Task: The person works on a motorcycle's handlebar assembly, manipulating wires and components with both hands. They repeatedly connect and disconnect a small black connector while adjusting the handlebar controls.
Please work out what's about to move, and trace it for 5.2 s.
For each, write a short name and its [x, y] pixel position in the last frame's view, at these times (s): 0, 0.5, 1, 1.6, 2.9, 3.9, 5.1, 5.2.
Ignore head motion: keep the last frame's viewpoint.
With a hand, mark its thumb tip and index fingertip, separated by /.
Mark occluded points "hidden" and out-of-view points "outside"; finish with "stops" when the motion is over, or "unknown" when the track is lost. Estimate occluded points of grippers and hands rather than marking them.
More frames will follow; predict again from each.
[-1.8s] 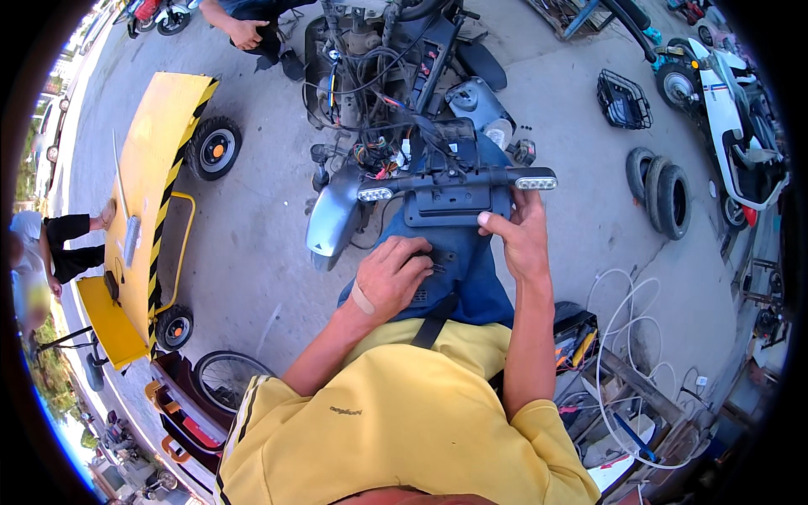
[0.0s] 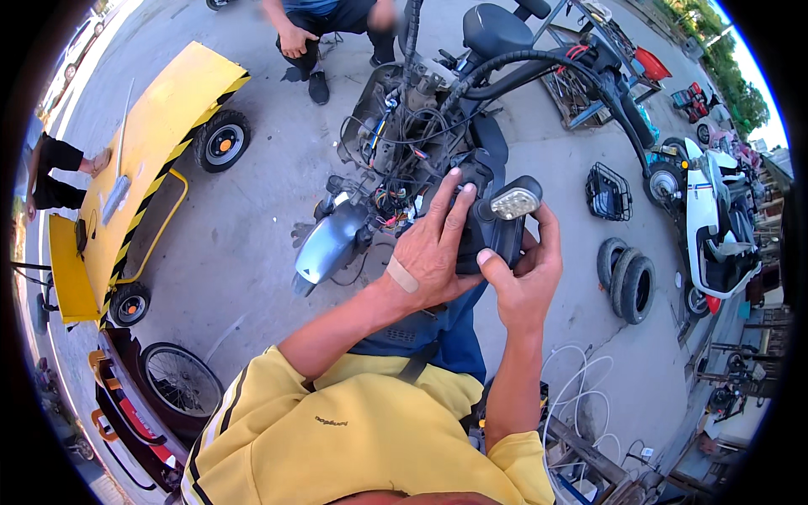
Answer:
black dashboard display with turn signals: [490, 225] [428, 89] [446, 48] [451, 49] [503, 98] [514, 205] [513, 219] [514, 218]
left hand: [476, 273]/[467, 184] [457, 100]/[442, 76] [428, 91]/[413, 77] [431, 88]/[421, 85] [458, 132]/[443, 112] [456, 188]/[455, 160] [389, 339]/[399, 320] [389, 343]/[397, 327]
right hand: [485, 254]/[522, 196] [447, 167]/[479, 88] [478, 61]/[483, 51] [484, 68]/[487, 52] [545, 170]/[535, 139] [526, 247]/[495, 223] [514, 247]/[498, 230] [513, 247]/[499, 230]

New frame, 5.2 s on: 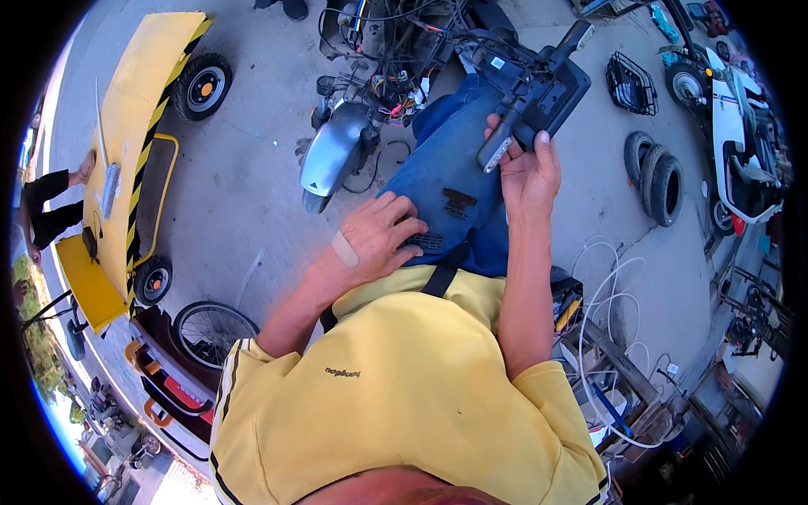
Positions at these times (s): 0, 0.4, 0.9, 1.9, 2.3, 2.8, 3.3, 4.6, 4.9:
black dashboard display with turn signals: [543, 98] [543, 99] [545, 101] [544, 101] [545, 104] [533, 95] [514, 109] [510, 117] [511, 119]
small ribbed black plastic piece: [427, 241] [431, 232] [328, 172] [327, 172] [316, 170] stops
small black metal mounting bracket: [458, 202] [458, 202] [458, 202] [458, 202] [464, 199] [464, 203] [455, 134] hidden hidden
left hand: [413, 250]/[420, 230] [423, 243]/[423, 231] [326, 181]/[322, 178] [346, 176]/[337, 163] [453, 225]/[458, 207] [449, 217]/[446, 204] [444, 145]/[444, 139] [498, 145]/[498, 131] [499, 145]/[499, 131]
right hand: [545, 131]/[527, 112] [545, 134]/[534, 114] [548, 135]/[529, 113] [547, 137]/[533, 114] [544, 137]/[526, 114] [527, 139]/[519, 108] [504, 145]/[491, 111] [473, 152]/[481, 122] [472, 154]/[480, 125]

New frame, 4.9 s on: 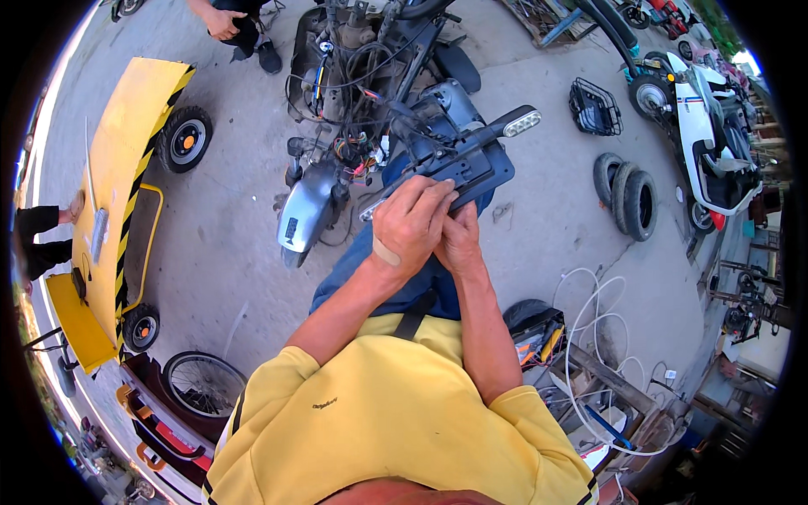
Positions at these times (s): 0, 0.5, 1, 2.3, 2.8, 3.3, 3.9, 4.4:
black dashboard display with turn signals: [462, 170] [462, 173] [462, 175] [462, 170] [461, 172] [471, 157] [426, 28] outside
small black metal mounting bracket: hidden hidden hidden hidden hidden [442, 175] [405, 66] [389, 19]
left hand: [450, 198]/[448, 185] [448, 201]/[448, 189] [453, 204]/[452, 194] [449, 200]/[444, 190] [450, 199]/[444, 192] [438, 188]/[436, 177] [395, 71]/[401, 66] [381, 25]/[389, 16]
right hand: [429, 208]/[435, 179] [432, 211]/[440, 181] [435, 210]/[440, 183] [427, 210]/[437, 185] [428, 210]/[437, 183] [434, 201]/[453, 160] [450, 70]/[469, 17] [439, 14]/outside

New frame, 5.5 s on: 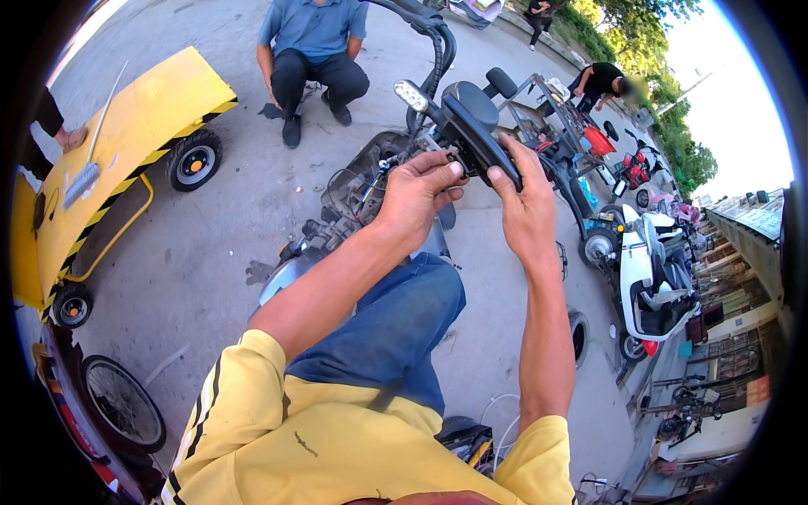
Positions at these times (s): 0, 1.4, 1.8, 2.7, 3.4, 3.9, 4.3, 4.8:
black dashboard display with turn signals: [472, 139] [441, 127] [442, 126] [485, 208] [461, 265] [448, 270] stops
small black metal mounting bracket: [454, 162] [426, 147] [425, 148] [416, 123] [427, 129] [422, 137] [422, 140] [425, 144]
left hand: [455, 166]/[457, 160] [421, 149]/[420, 143] [419, 148]/[421, 142] [412, 118]/[418, 113] [425, 129]/[429, 117] [428, 130]/[427, 131] [426, 131]/[424, 140] [430, 137]/[431, 145]
right hand: [497, 169]/[506, 140] [459, 150]/[468, 128] [460, 148]/[468, 129] [482, 245]/[491, 228] [456, 298]/[458, 279] [445, 300]/[443, 283] stops

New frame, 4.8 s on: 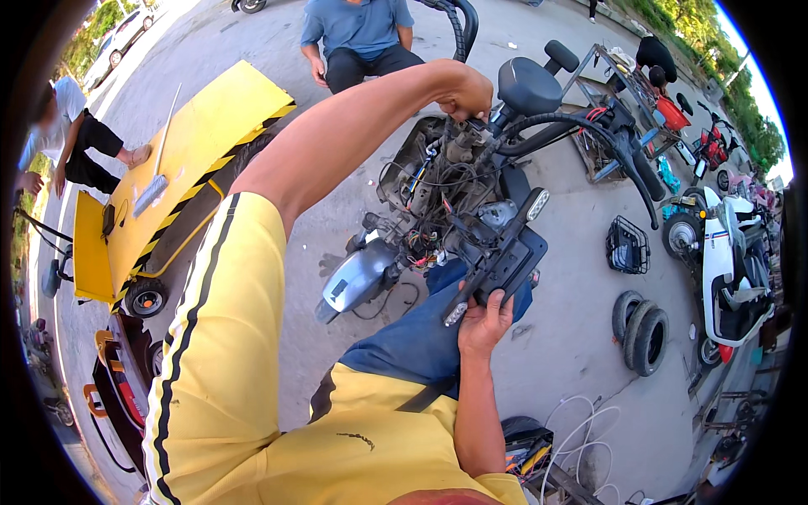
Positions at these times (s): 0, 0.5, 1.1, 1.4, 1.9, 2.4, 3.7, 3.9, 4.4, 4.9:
small black metal mounting bracket: [473, 125] hidden hidden hidden hidden hidden hidden hidden [469, 123] [457, 124]
left hand: [477, 117]/[480, 125] [488, 144]/[472, 130] [495, 136]/[485, 130] [487, 133]/[481, 124] [492, 138]/[485, 129] [491, 135]/[479, 125] [491, 139]/[475, 122] [487, 142]/[471, 128] [476, 121]/[467, 121] [461, 118]/[461, 123]

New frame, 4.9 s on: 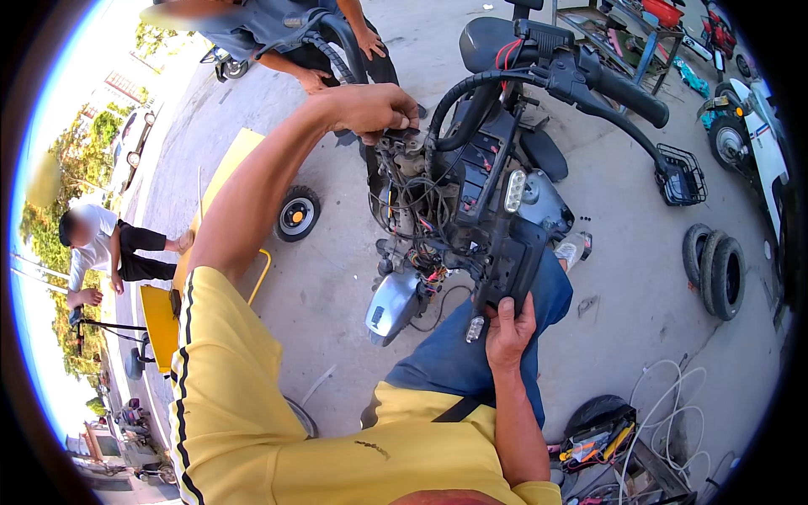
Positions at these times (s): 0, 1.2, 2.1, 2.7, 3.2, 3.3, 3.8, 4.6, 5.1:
black dashboard display with turn signals: [510, 261] [485, 169] [483, 127] [488, 125] [512, 148] [509, 156] [505, 161] [436, 170] [450, 171]
small black metal mounting bracket: [401, 134] hidden hidden hidden [384, 127] [386, 140] [397, 148] [394, 161] [392, 169]
left hand: [401, 126]/[406, 130] [409, 127]/[420, 122] [429, 123]/[421, 118] [425, 119]/[420, 119] [370, 114]/[385, 115] [375, 128]/[390, 128] [385, 139]/[403, 137] [388, 138]/[411, 134] [377, 169]/[405, 152]
right hand: [505, 298]/[509, 277] [517, 209]/[526, 168] [518, 151]/[526, 114] [521, 150]/[529, 114] [551, 183]/[548, 156] [547, 191]/[543, 165] [544, 195]/[546, 163] [478, 206]/[481, 159] [484, 206]/[491, 160]

